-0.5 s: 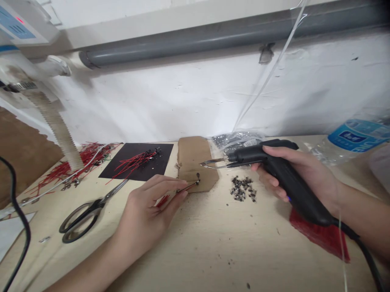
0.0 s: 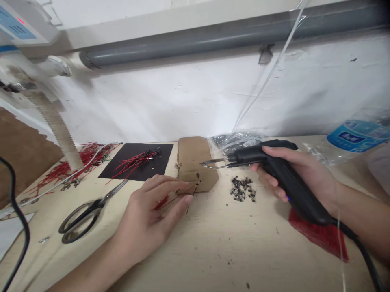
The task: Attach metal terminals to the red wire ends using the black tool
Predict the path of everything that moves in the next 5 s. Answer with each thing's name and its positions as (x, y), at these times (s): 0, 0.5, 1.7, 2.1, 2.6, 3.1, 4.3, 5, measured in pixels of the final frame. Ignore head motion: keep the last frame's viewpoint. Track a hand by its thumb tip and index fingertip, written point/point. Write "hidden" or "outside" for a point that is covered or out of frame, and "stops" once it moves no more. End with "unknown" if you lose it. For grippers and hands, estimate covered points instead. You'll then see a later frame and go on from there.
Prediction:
black soldering gun: hidden (276, 165) (277, 164) (277, 164) (275, 164) (277, 169) (260, 243) (260, 243)
small component with red and black wire leads: (190, 191) (191, 192) (188, 178) (186, 173) (185, 168) (180, 163) (197, 181) (214, 201)
left hand: (187, 198)/(190, 189) (184, 194)/(189, 191) (173, 188)/(179, 180) (173, 188)/(174, 179) (175, 185)/(172, 181) (173, 179)/(170, 176) (184, 191)/(185, 192) (187, 216)/(206, 219)

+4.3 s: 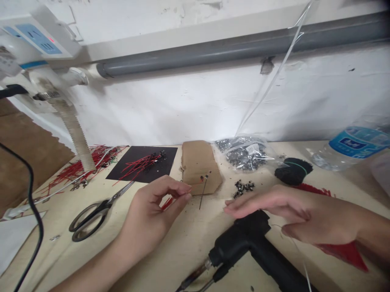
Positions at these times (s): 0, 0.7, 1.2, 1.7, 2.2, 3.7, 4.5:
small component with red and black wire leads: (202, 183) (219, 202) (209, 187) (213, 177) (213, 182) (212, 189) (214, 192)
left hand: (190, 193)/(190, 194) (194, 216)/(213, 219) (194, 196)/(204, 192) (204, 190)/(211, 190) (202, 193)/(209, 193) (200, 186)/(200, 182) (203, 197)/(209, 200)
right hand: (281, 236)/(240, 214) (245, 204)/(235, 196) (225, 186)/(220, 192) (229, 179)/(219, 178) (229, 183)/(224, 186) (230, 191)/(225, 196) (228, 195)/(223, 197)

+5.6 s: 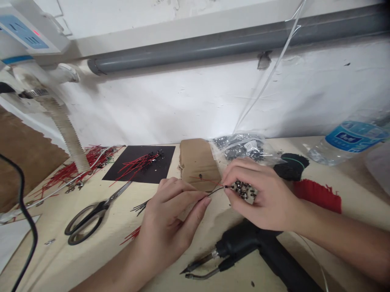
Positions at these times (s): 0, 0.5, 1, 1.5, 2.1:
small component with red and black wire leads: (216, 188) (218, 190) (217, 189) (215, 187) (211, 168)
left hand: (204, 201)/(212, 202) (208, 211)/(219, 210) (202, 202)/(210, 202) (192, 186)/(199, 173) (191, 186)/(194, 187)
right hand: (231, 188)/(229, 194) (233, 192)/(235, 198) (232, 191)/(232, 197) (230, 187)/(227, 191) (228, 179)/(226, 178)

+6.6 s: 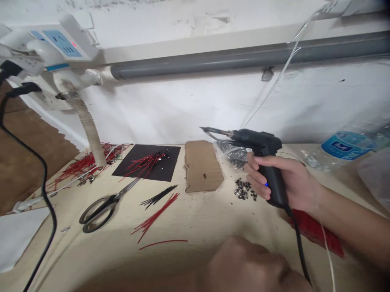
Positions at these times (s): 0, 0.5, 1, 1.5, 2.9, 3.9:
left hand: outside (255, 221)/(250, 194) (253, 218)/(248, 203) (243, 208)/(245, 194) (243, 203)/(246, 207) (209, 175)/(205, 166)
right hand: (253, 159)/(262, 170) (247, 170)/(253, 173) (246, 168)/(252, 171) (247, 167)/(250, 169) (245, 165)/(250, 169) (245, 163)/(249, 166)

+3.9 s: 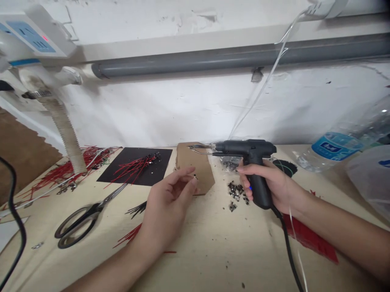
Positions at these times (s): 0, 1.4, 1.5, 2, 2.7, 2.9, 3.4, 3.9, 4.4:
left hand: (198, 180)/(196, 169) (189, 173)/(191, 172) (191, 176)/(192, 174) (192, 176)/(192, 173) (193, 176)/(192, 173) (193, 177)/(192, 173) (192, 178)/(190, 171) (194, 179)/(192, 169) (197, 182)/(195, 173)

